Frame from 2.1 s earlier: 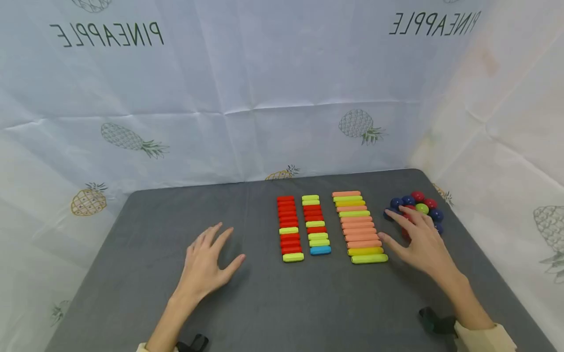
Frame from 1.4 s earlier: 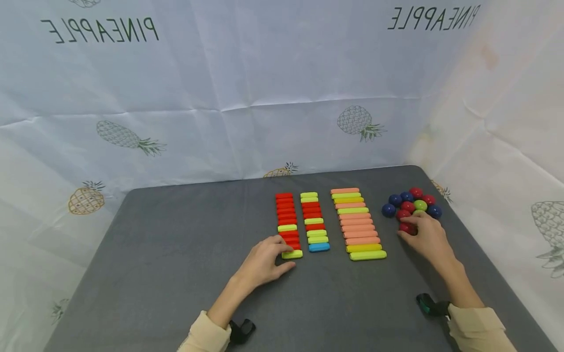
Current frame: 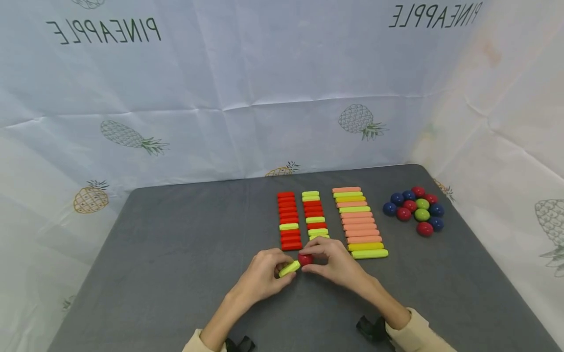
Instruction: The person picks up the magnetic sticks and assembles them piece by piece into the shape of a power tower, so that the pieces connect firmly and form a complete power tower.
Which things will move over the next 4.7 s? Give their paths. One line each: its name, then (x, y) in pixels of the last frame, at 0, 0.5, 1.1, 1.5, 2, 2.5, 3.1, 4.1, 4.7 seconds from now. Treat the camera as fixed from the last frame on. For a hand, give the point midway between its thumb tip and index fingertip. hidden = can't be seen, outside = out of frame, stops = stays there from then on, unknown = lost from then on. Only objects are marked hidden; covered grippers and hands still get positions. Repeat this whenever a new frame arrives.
short yellow-green magnetic stick: (289, 269) (290, 288) (280, 281) (280, 281) (277, 269) (274, 273) (263, 273) (264, 285) (262, 285)
red magnetic ball: (305, 260) (294, 267) (262, 276) (263, 280) (262, 276) (260, 281) (255, 301) (261, 304) (258, 305)
red magnetic ball: (425, 229) (425, 229) (425, 225) (422, 228) (326, 241) (289, 263) (268, 259) stops
short red magnetic stick: (292, 246) (292, 246) (292, 246) (292, 246) (292, 246) (292, 246) (288, 246) (288, 247) (280, 263)
left hand: (295, 275) (297, 271) (269, 283) (279, 288) (279, 276) (279, 277) (269, 266) (271, 266) (274, 268)
right hand: (300, 267) (308, 269) (421, 225) (419, 231) (322, 248) (282, 270) (291, 252) (290, 254) (279, 271)

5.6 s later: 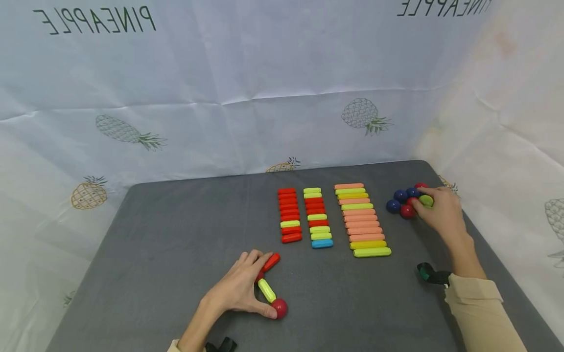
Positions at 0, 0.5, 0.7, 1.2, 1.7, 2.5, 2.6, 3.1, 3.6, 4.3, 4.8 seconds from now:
red magnetic ball: (279, 308) (283, 305) (284, 304) (287, 299) (288, 308) (293, 305) (293, 299) (291, 288) (291, 281) (291, 283) (293, 285)
green magnetic ball: (426, 211) (426, 211) (427, 213) (344, 221) (290, 256) (281, 256) (281, 257) (272, 249) (269, 246) (273, 248) (275, 251)
short red magnetic stick: (292, 238) (292, 238) (292, 238) (292, 238) (292, 238) (292, 238) (292, 239) (291, 244) (280, 255) (280, 262) (282, 268)
left hand: (277, 285) (280, 281) (279, 285) (280, 281) (273, 274) (285, 281) (284, 280) (277, 268) (276, 262) (279, 265) (277, 269)
right hand: (418, 196) (428, 211) (429, 211) (343, 226) (285, 263) (277, 261) (282, 255) (288, 248) (279, 257) (279, 262) (288, 237)

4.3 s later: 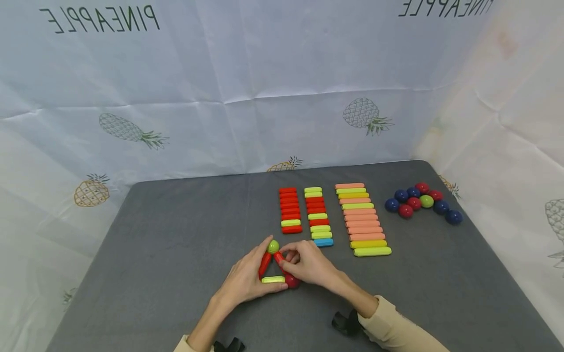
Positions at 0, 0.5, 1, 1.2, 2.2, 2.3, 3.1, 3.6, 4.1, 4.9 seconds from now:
short yellow-green magnetic stick: (273, 280) (274, 282) (275, 279) (275, 276) (274, 275) (274, 274) (271, 281) (264, 284) (262, 265) (262, 251)
red magnetic ball: (292, 282) (293, 284) (295, 281) (294, 277) (292, 277) (291, 277) (291, 288) (281, 297) (275, 282) (264, 269)
red magnetic ball: hidden (260, 278) (261, 276) (261, 274) (260, 273) (260, 273) (257, 277) (251, 276) (252, 255) (260, 237)
short red magnetic stick: (265, 264) (266, 265) (268, 261) (267, 259) (266, 258) (266, 258) (267, 263) (264, 265) (266, 249) (275, 242)
green magnetic ball: (273, 246) (276, 249) (278, 246) (275, 243) (275, 243) (275, 242) (278, 248) (280, 254) (284, 252) (290, 249)
short red magnetic stick: (280, 260) (283, 266) (286, 264) (285, 260) (283, 257) (282, 257) (284, 266) (281, 273) (281, 261) (278, 260)
short red magnetic stick: (292, 230) (287, 231) (290, 232) (286, 234) (292, 267) (292, 267) (288, 280) (279, 289) (273, 274) (261, 263)
short yellow-green magnetic stick: (291, 223) (291, 223) (291, 223) (291, 223) (291, 223) (291, 223) (288, 224) (290, 229) (280, 238) (289, 238)
left hand: (279, 263) (278, 268) (278, 266) (277, 264) (276, 261) (276, 261) (277, 269) (273, 274) (265, 260) (261, 258)
right hand: (280, 260) (289, 236) (287, 236) (283, 242) (292, 274) (292, 274) (286, 229) (285, 233) (276, 243) (286, 246)

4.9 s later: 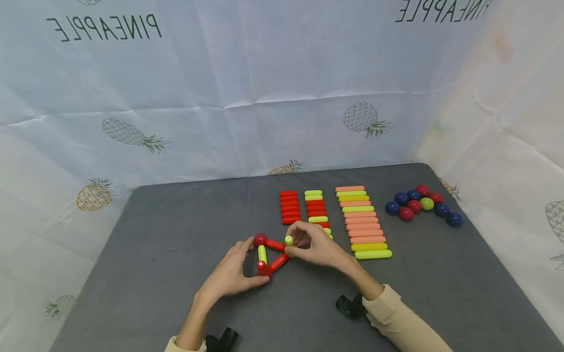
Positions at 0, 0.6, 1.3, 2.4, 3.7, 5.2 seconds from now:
red magnetic ball: (261, 241) (271, 239) stops
short red magnetic stick: (276, 245) (281, 250) stops
green magnetic ball: (291, 252) (295, 264) stops
short yellow-green magnetic stick: (289, 242) (293, 255) (294, 256) stops
short red magnetic stick: (290, 221) (290, 222) (286, 221) (272, 235) stops
green magnetic ball: (426, 203) (426, 203) (426, 203) (426, 203) (426, 201) (293, 243)
right hand: (286, 249) (291, 223) (284, 226) (272, 240) (429, 199) (291, 250)

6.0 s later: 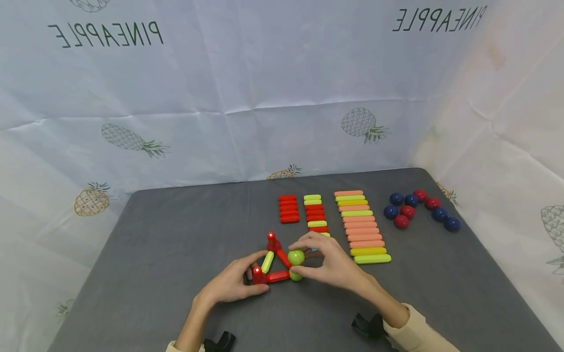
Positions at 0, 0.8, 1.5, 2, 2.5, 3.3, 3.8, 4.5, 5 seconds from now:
short yellow-green magnetic stick: (267, 262) (268, 262) (268, 262) (271, 266) (280, 256) (281, 255) (277, 260) (279, 260) (285, 260)
red magnetic ball: (260, 280) (260, 280) (260, 280) (258, 282) (262, 260) (264, 258) (268, 248) (279, 249) (288, 249)
red magnetic ball: (274, 246) (274, 246) (274, 247) (283, 252) (298, 257) (298, 254) (292, 276) (285, 287) (282, 286)
short red magnetic stick: (283, 258) (283, 258) (283, 258) (286, 264) (292, 267) (293, 265) (274, 279) (266, 280) (266, 271)
green magnetic ball: (296, 275) (297, 274) (297, 274) (296, 288) (283, 291) (283, 288) (256, 284) (251, 274) (255, 260)
short red magnetic stick: (278, 277) (278, 277) (278, 277) (276, 284) (270, 271) (271, 270) (263, 262) (265, 260) (272, 254)
short red magnetic stick: (257, 273) (257, 272) (257, 273) (256, 274) (261, 252) (262, 251) (265, 241) (276, 243) (286, 241)
short yellow-green magnetic stick: hidden (297, 268) (297, 268) (296, 282) hidden hidden hidden hidden (253, 257)
short red magnetic stick: (271, 239) (271, 238) (271, 239) (281, 245) (297, 248) (297, 248) (292, 270) (284, 282) (281, 280)
green magnetic ball: (296, 257) (296, 256) (296, 257) (297, 272) (284, 277) (284, 274) (251, 274) (244, 263) (249, 250)
red magnetic ball: (401, 222) (402, 223) (402, 223) (378, 207) (308, 228) (298, 239) (290, 261) (283, 274) (279, 272)
red magnetic ball: (408, 212) (408, 212) (408, 212) (408, 212) (408, 212) (408, 212) (411, 212) (413, 211) (363, 192)
left hand: (269, 273) (268, 274) (269, 273) (268, 278) (261, 263) (274, 273) (260, 269) (257, 273) (254, 266)
right hand: (290, 264) (390, 206) (398, 225) (375, 210) (304, 232) (297, 241) (400, 190) (412, 209) (362, 193)

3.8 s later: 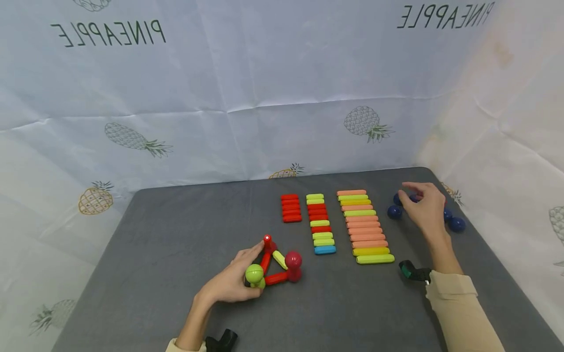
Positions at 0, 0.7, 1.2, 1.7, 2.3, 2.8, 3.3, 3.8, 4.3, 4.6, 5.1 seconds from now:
short yellow-green magnetic stick: (279, 259) (282, 259) (288, 259) (291, 266) (291, 266) (283, 271) (282, 269) (281, 267) (276, 270) stops
red magnetic ball: (271, 247) (281, 249) (291, 249) (299, 253) (299, 254) (298, 261) (300, 263) (299, 264) hidden hidden hidden
red magnetic ball: (295, 276) (288, 287) (285, 286) (282, 287) (281, 283) (269, 282) (266, 277) (264, 273) (264, 274) (268, 277) (270, 277)
short red magnetic stick: (277, 279) (269, 279) (269, 270) (270, 262) (270, 262) (267, 258) (270, 256) stops
green magnetic ball: (259, 284) (253, 273) (258, 259) (266, 252) (265, 251) (266, 246) (271, 242) (273, 239) (273, 239) stops
short red magnetic stick: (266, 261) (267, 259) (275, 253) (282, 252) (282, 252) (282, 254) (284, 251) stops
short red magnetic stick: (268, 241) (279, 242) (289, 241) (298, 246) (298, 251) (297, 255) (298, 257) (298, 258) hidden hidden hidden
short yellow-green magnetic stick: hidden hidden (256, 257) (263, 249) (262, 248) (263, 243) (269, 238) (271, 234) (271, 234) (269, 238) (268, 239)
short red magnetic stick: (294, 270) (287, 282) (284, 280) (280, 281) hidden hidden hidden hidden hidden hidden hidden
green magnetic ball: (254, 274) (247, 262) (252, 249) (259, 239) (258, 239) (259, 234) (265, 229) (267, 225) (268, 225) (265, 229) (265, 230)
red magnetic ball: (293, 260) (286, 273) (282, 271) (278, 272) (277, 271) (263, 271) (260, 264) (258, 260) (258, 260) (262, 266) (264, 266)
red magnetic ball: (416, 211) (417, 210) (367, 191) (298, 237) (299, 237) (297, 246) (298, 248) (297, 249) (295, 246) (299, 245) (301, 243)
long yellow-green magnetic stick: (375, 259) (375, 259) (375, 259) (375, 259) (375, 259) (375, 259) (370, 257) (356, 258) (289, 273) (280, 274) (283, 269)
left hand: (263, 269) (260, 272) (257, 265) (262, 257) (275, 269) (269, 266) (269, 262) (269, 260) (268, 269) (272, 282) (275, 282)
right hand: (404, 190) (416, 208) (366, 192) (293, 242) (294, 244) (356, 255) (366, 270) (352, 267) (285, 273) (277, 276) (280, 273)

